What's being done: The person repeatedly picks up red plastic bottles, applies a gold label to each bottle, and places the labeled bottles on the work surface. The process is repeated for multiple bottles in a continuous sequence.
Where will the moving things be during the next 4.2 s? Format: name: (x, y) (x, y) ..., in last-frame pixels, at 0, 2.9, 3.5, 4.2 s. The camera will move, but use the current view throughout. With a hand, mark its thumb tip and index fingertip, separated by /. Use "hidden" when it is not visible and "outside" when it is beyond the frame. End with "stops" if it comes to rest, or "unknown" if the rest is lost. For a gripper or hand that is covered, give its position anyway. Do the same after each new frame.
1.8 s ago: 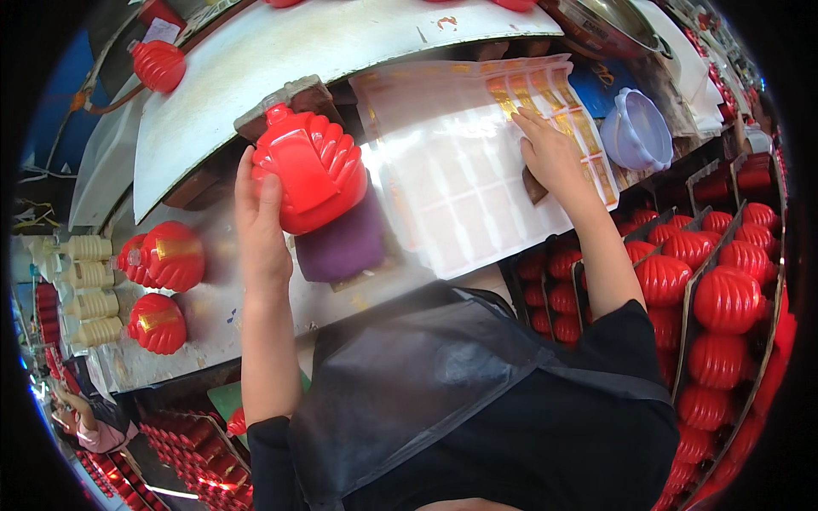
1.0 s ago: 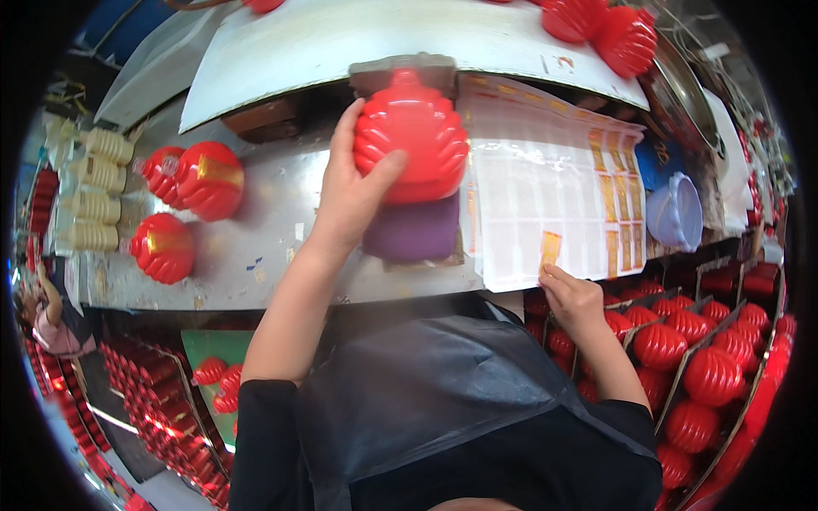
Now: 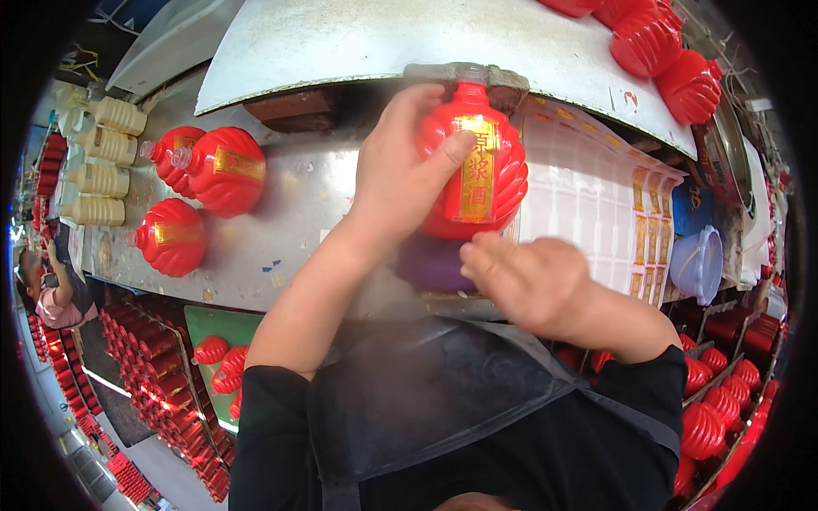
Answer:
red plastic bottle: (470, 166) (503, 218) (467, 166) (466, 163)
gold label: (477, 170) (512, 207) (470, 160) (468, 160)

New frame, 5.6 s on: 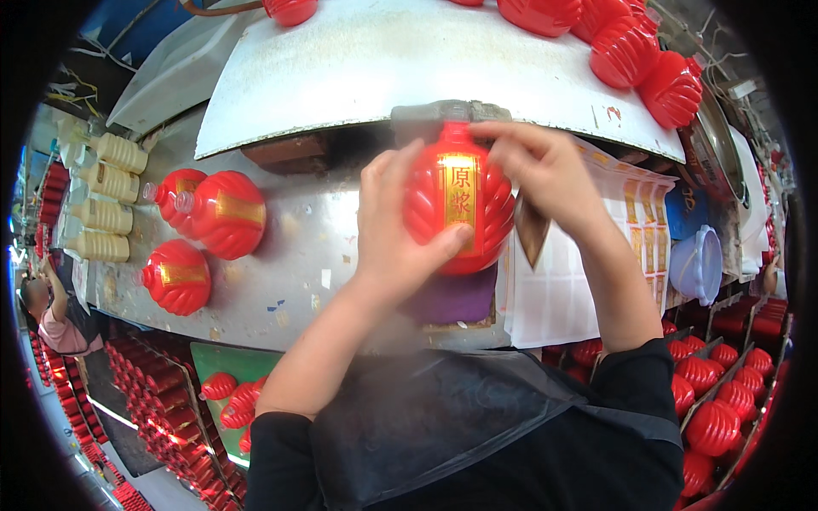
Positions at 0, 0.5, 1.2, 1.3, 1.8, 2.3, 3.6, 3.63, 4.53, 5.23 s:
red plastic bottle: (458, 204) (456, 198) (453, 204) (452, 203) (457, 206) (459, 206) (456, 203) (455, 203) (462, 225) (463, 233)
gold label: (459, 202) (457, 189) (457, 204) (457, 205) (460, 205) (460, 206) (460, 202) (460, 202) (463, 237) (467, 263)
brown scraper card: (530, 230) (453, 237) (513, 275) (511, 266) (530, 251) (489, 120) (473, 288) (471, 289) (481, 150) (477, 194)
left hand: (462, 232)/(415, 142) (438, 205)/(417, 148) (442, 170)/(423, 143) (444, 157)/(426, 145) (445, 149)/(431, 147) (454, 192)/(427, 143) (411, 163)/(432, 138) (410, 163)/(432, 138) (474, 233)/(429, 130) (480, 227)/(441, 132)
right hand: (490, 148)/(473, 124) (479, 255)/(465, 248) (493, 215)/(481, 180) (480, 208)/(471, 158) (494, 168)/(484, 137) (489, 127)/(481, 98) (487, 283)/(478, 285) (488, 286)/(480, 289) (488, 157)/(478, 114) (486, 196)/(471, 150)

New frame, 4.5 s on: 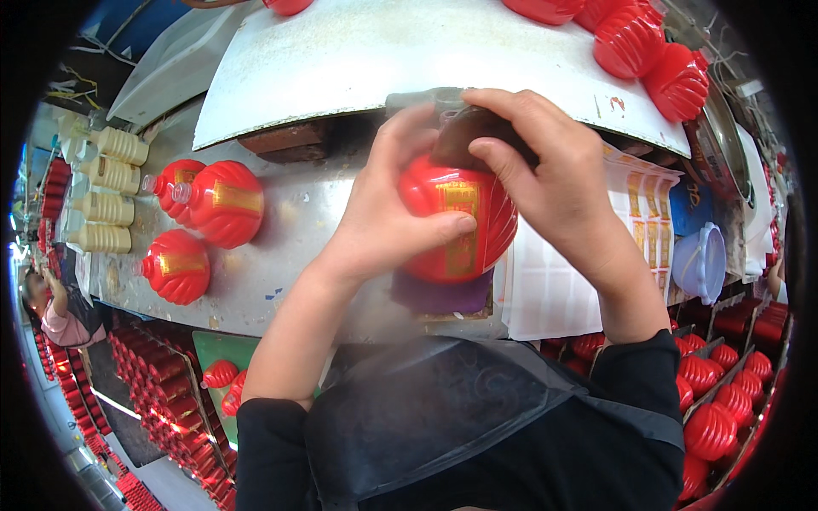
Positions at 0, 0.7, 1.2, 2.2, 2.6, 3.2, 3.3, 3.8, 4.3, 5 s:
red plastic bottle: (458, 215) (458, 222) (450, 213) (464, 254) (339, 281) (212, 303) (213, 301) stops
red plastic bottle: (289, 5) (289, 5) (289, 5) (289, 5) (289, 5) (289, 5) (289, 5) outside (323, 46) (435, 191)
gold label: (459, 226) (462, 253) (453, 225) (389, 272) (358, 296) (217, 304) stops
brown scraper card: (476, 138) (470, 182) (489, 207) (540, 227) (579, 167) (366, 27) (345, 3) outside outside (507, 301)
left hand: (470, 222)/(425, 118) (475, 216)/(437, 120) (449, 154)/(444, 122) (483, 194)/(473, 177) (299, 263)/(279, 270) (193, 297)/(187, 306) (196, 300)/(189, 309) (181, 312)/(174, 315) (287, 228)/(232, 170) (444, 199)/(401, 133)
right hand: (483, 145)/(473, 101) (481, 184)/(464, 137) (501, 235)/(493, 234) (546, 193)/(545, 175) (589, 143)/(570, 123) outside outside outside outside (479, 243)/(502, 167)

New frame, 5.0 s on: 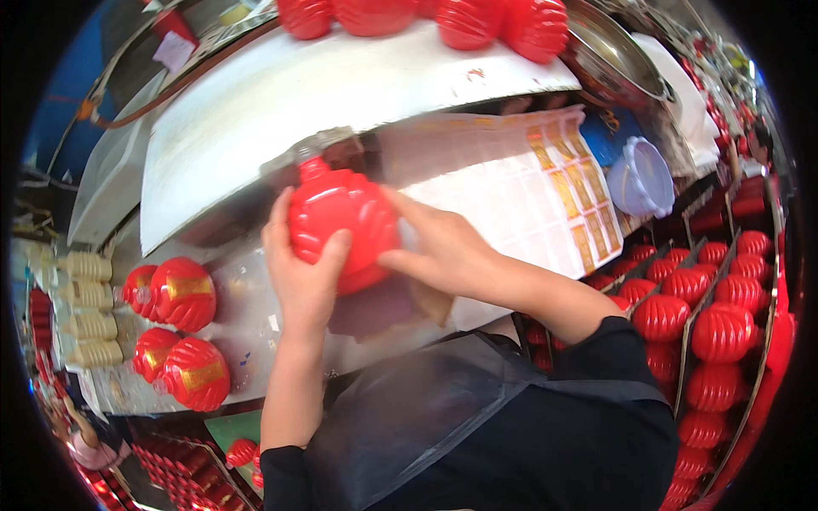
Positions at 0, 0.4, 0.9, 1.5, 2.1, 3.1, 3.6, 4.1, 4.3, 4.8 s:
gold label: (562, 189) (562, 189) (508, 208) (501, 284) (320, 210) (326, 229) (326, 235) (330, 234) stops
brown scraper card: (432, 299) (534, 257) (519, 297) hidden hidden (407, 251) (428, 272) (422, 273) (424, 272) (436, 261)
left hand: (341, 232)/(289, 191) (326, 244)/(276, 204) (329, 234)/(282, 203) (328, 245)/(284, 205) (322, 204)/(293, 176) (366, 258)/(297, 201) (342, 245)/(331, 193) (350, 244)/(341, 196) (351, 245)/(341, 195) (312, 242)/(297, 196)
right hand: (384, 258)/(384, 184) (533, 213)/(534, 196) (518, 265)/(508, 233) (511, 315)/(507, 306) (385, 254)/(351, 232) (360, 221)/(330, 182) (364, 234)/(351, 166) (361, 242)/(347, 162) (363, 242)/(353, 169) (373, 216)/(359, 162)

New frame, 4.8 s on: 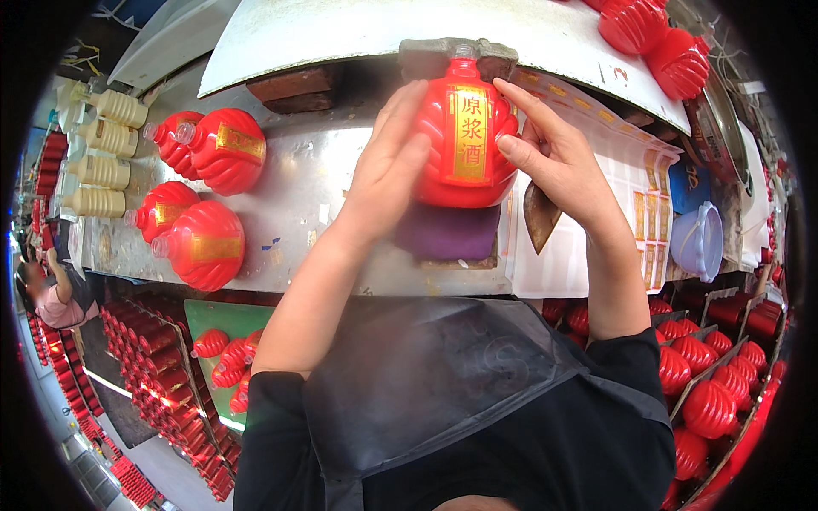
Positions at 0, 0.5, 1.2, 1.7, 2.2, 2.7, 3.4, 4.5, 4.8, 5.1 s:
red plastic bottle: (464, 137) (459, 137) (461, 138) (462, 143) (461, 145) (464, 136) (464, 148) (468, 167) (468, 170) (468, 163)
gold label: (470, 132) (467, 133) (467, 135) (469, 141) (466, 142) (466, 135) (467, 146) (470, 188) (469, 191) (468, 178)
brown scraper card: (539, 215) (532, 210) (530, 212) (529, 199) (488, 123) (457, 213) (469, 64) (492, 123) (479, 116) (487, 115)
left hand: (427, 138)/(421, 88) (461, 148)/(426, 92) (465, 154)/(422, 94) (468, 164)/(421, 97) (466, 168)/(423, 97) (407, 114)/(426, 92) (458, 94)/(439, 81) (484, 167)/(440, 94) (486, 159)/(446, 102) (467, 113)/(444, 101)
right hand: (502, 142)/(499, 88) (481, 143)/(487, 82) (481, 146)/(488, 79) (493, 144)/(477, 96) (481, 111)/(466, 80) (487, 222)/(479, 215) (476, 61)/(465, 38) (496, 128)/(486, 84) (495, 122)/(489, 82) (536, 120)/(543, 102)

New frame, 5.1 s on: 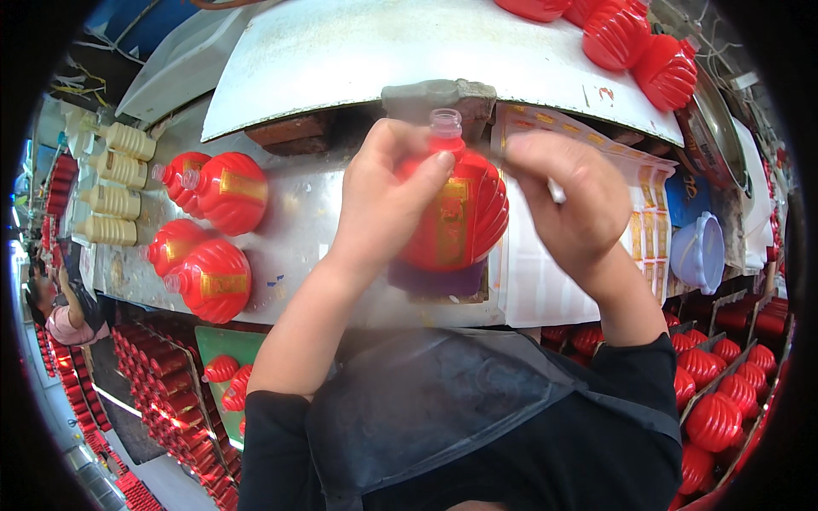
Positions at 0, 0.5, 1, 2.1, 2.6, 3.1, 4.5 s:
red plastic bottle: (451, 204) (448, 205) (452, 207) (449, 204) (446, 190) stops
gold label: (451, 220) (448, 217) (453, 226) (451, 218) (448, 195) (446, 186) (460, 187)
brown scraper card: (462, 160) (476, 157) (465, 149) (492, 158) (485, 127) (491, 139) (462, 107)
left hand: (447, 157)/(427, 144) (410, 134)/(415, 133) (464, 181)/(418, 143) (409, 132)/(414, 128) (405, 113)/(415, 117) (407, 118)/(420, 123) (414, 127)/(426, 125)
right hand: (512, 160)/(512, 146) (477, 158)/(473, 125) (484, 151)/(474, 121) (489, 154)/(489, 125) (500, 143)/(490, 122) (488, 159)/(487, 142) (468, 109)/(456, 78)

